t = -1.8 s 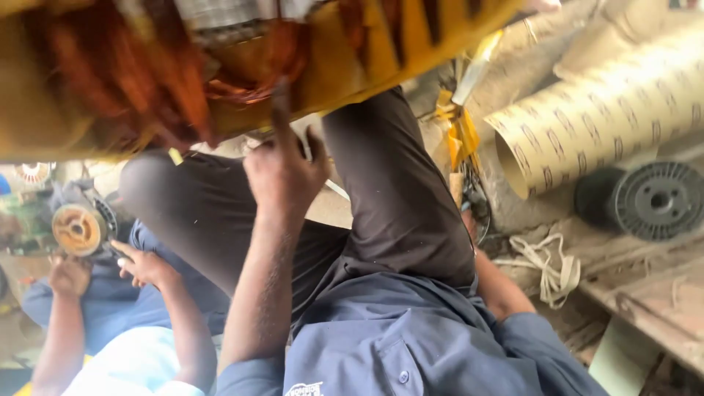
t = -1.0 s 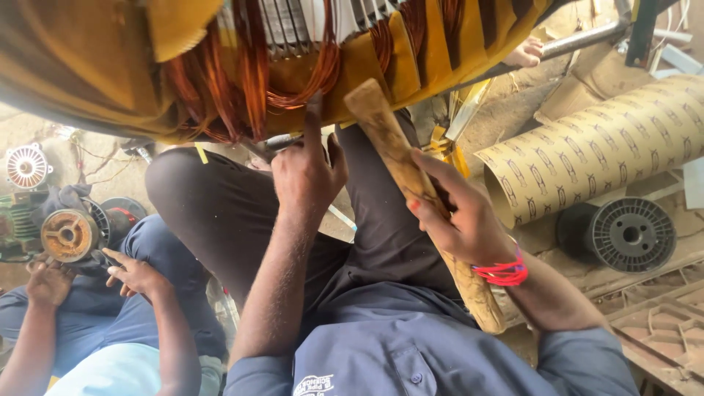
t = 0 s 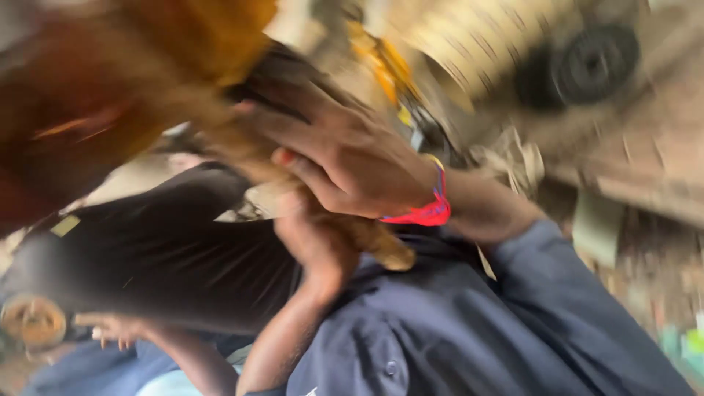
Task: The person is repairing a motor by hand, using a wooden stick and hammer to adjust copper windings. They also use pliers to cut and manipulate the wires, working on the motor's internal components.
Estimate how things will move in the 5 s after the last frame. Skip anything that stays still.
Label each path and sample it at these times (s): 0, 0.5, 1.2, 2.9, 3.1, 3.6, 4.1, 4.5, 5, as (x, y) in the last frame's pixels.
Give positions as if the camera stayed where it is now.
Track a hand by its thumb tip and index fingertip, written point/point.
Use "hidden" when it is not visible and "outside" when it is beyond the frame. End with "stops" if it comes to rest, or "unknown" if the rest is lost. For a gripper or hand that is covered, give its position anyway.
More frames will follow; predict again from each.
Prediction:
wooden stick: (253, 154) (254, 183) (300, 135) (317, 136) (324, 140) (333, 154) (303, 158) (304, 172) (294, 167)
hammer with blue-grey handle: hidden (418, 141) (535, 115) (611, 233) (368, 56) (490, 59) (483, 42) (479, 49) (475, 57)
left hand: (293, 187)/(311, 166) (280, 214)/(315, 188) (315, 168)/(355, 151) (323, 165)/(364, 160) (333, 162)/(373, 153) (341, 183)/(374, 178) (310, 187)/(348, 183) (306, 198)/(346, 190) (303, 200)/(339, 191)
right hand: (317, 151)/(296, 101) (404, 140)/(422, 140) (524, 143)/(525, 104) (677, 240)/outside (406, 91)/(381, 74) (498, 105)/(516, 35) (494, 92)/(513, 9) (388, 156)/(370, 99) (487, 104)/(507, 41)

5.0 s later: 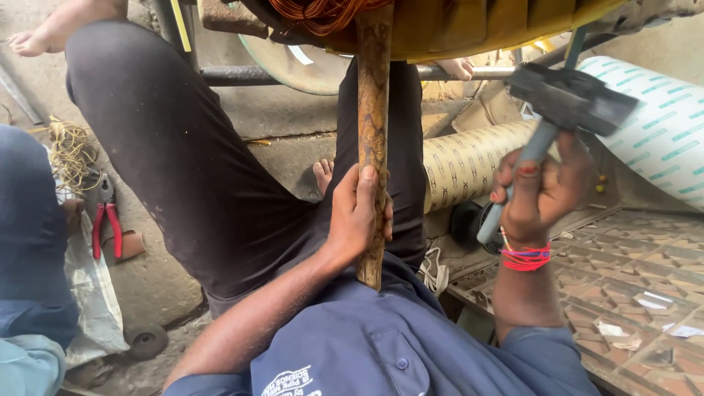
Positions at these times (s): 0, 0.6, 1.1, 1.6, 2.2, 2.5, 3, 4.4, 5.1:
wooden stick: (373, 141) (409, 138) (471, 168) (404, 218) (379, 211) (373, 208) hidden hidden hidden
hammer with blue-grey handle: (541, 141) (503, 139) (533, 157) (426, 198) (390, 200) (383, 202) hidden hidden hidden
left hand: (368, 167)/(385, 182) (403, 170)/(414, 184) (474, 211)/(464, 200) (411, 72)/(407, 19) (397, 64)/outside (387, 69)/outside (382, 69)/(389, 7) (365, 87)/(363, 46) (363, 89)/(369, 36)
right hand: (535, 170)/(561, 142) (490, 160)/(515, 126) (476, 198)/(512, 165) (408, 203)/(429, 193) (379, 193)/(394, 188) (371, 194)/(388, 187) (450, 137)/(457, 128) (357, 35)/outside (356, 30)/outside

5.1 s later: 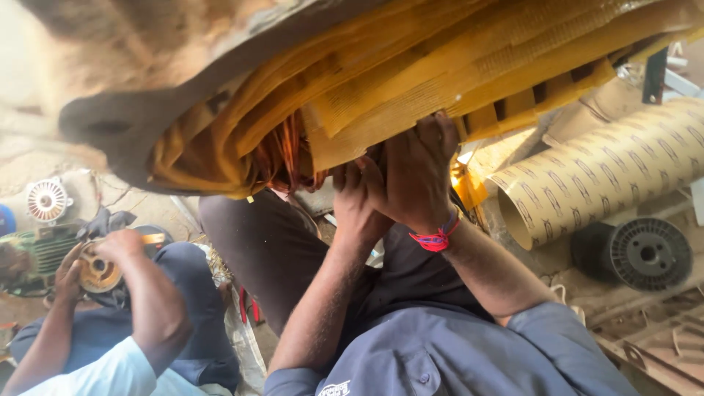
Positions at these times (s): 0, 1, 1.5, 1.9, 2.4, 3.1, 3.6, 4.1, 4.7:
thin yellow wedge strip: hidden hidden hidden hidden hidden hidden hidden outside (605, 141)
left hand: (396, 181)/(386, 144) (380, 168)/(376, 144) (395, 187)/(365, 127) (388, 180)/(356, 128) (354, 160)/(328, 133) (372, 158)/(346, 143) (389, 150)/(370, 126) (386, 148)/(369, 124) (390, 152)/(381, 124)
right hand: (360, 162)/(377, 126) (366, 158)/(371, 114) (394, 186)/(399, 152) (534, 161)/(533, 160) (485, 246)/(507, 236) (534, 170)/(526, 170) unknown

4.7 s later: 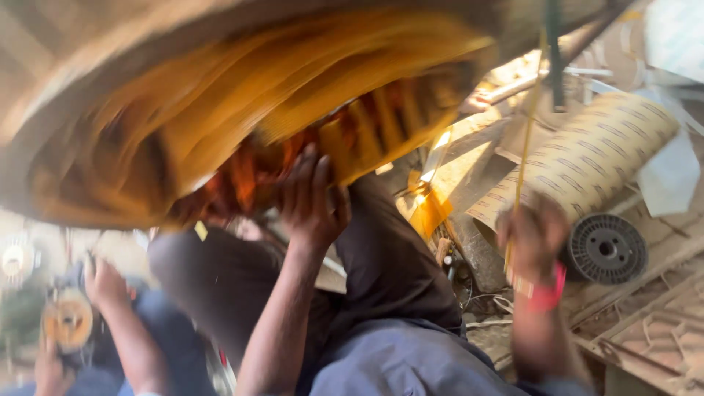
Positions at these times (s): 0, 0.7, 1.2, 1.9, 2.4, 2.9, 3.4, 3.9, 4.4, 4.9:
thin yellow wedge strip: (525, 154) (371, 227) (367, 222) (362, 224) (359, 224) (356, 223) (355, 227) (346, 224) (346, 218) (341, 214)
right hand: (514, 200)/(507, 202) (390, 261)/(381, 235) (384, 256)/(376, 231) (379, 255)/(372, 231) (374, 254)/(368, 227) (358, 234)/(354, 221) (352, 228)/(348, 215) (343, 224)/(340, 216) (347, 219)/(345, 207) (343, 211)/(337, 202)

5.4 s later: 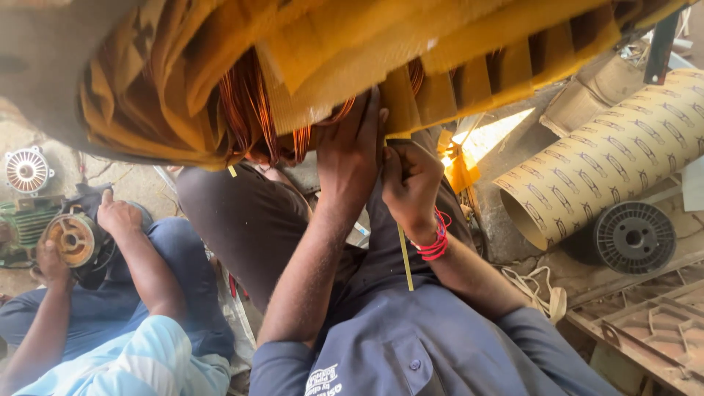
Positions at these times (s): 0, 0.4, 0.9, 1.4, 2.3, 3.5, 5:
thin yellow wedge strip: (387, 161) (389, 163) (387, 171) (391, 173) (392, 184) (384, 187) (382, 180)
left hand: (382, 115)/(373, 91) (377, 116)/(370, 92) (385, 209)/(387, 219) (403, 210)/(398, 210) (362, 166)/(362, 134) (380, 161)/(371, 144) (374, 120)/(365, 120)
right hand: (388, 151)/(383, 162) (385, 147)/(380, 157) (384, 146)/(379, 157) (386, 138)/(381, 153) (387, 147)/(379, 166) (385, 164)/(389, 187) (380, 148)/(380, 171)

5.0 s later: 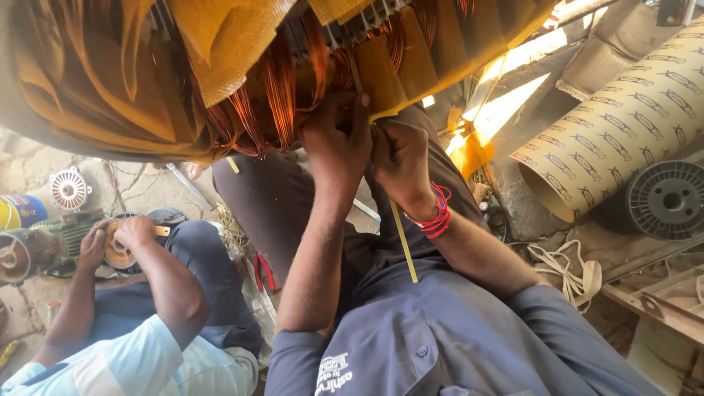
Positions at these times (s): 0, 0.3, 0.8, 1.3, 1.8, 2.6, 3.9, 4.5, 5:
thin yellow wedge strip: (380, 160) (384, 164) (391, 158) (387, 164) (392, 159) (387, 145) (387, 131) hidden hidden
left hand: (364, 99)/(356, 100) (368, 96)/(360, 91) (370, 84)/(364, 85) (368, 91)/(361, 87) (373, 85)/(365, 84) (367, 82)/(360, 71) (370, 84)/(363, 68) (375, 90)/(366, 67) (372, 92)/(364, 63)
right hand: (374, 128)/(377, 150) (379, 127)/(378, 150) (377, 113)/(364, 129) (374, 112)/(359, 129) (385, 134)/(378, 148) (379, 114)/(375, 142) (388, 130)/(384, 143) (384, 123)/(378, 144) (388, 141)/(387, 159)

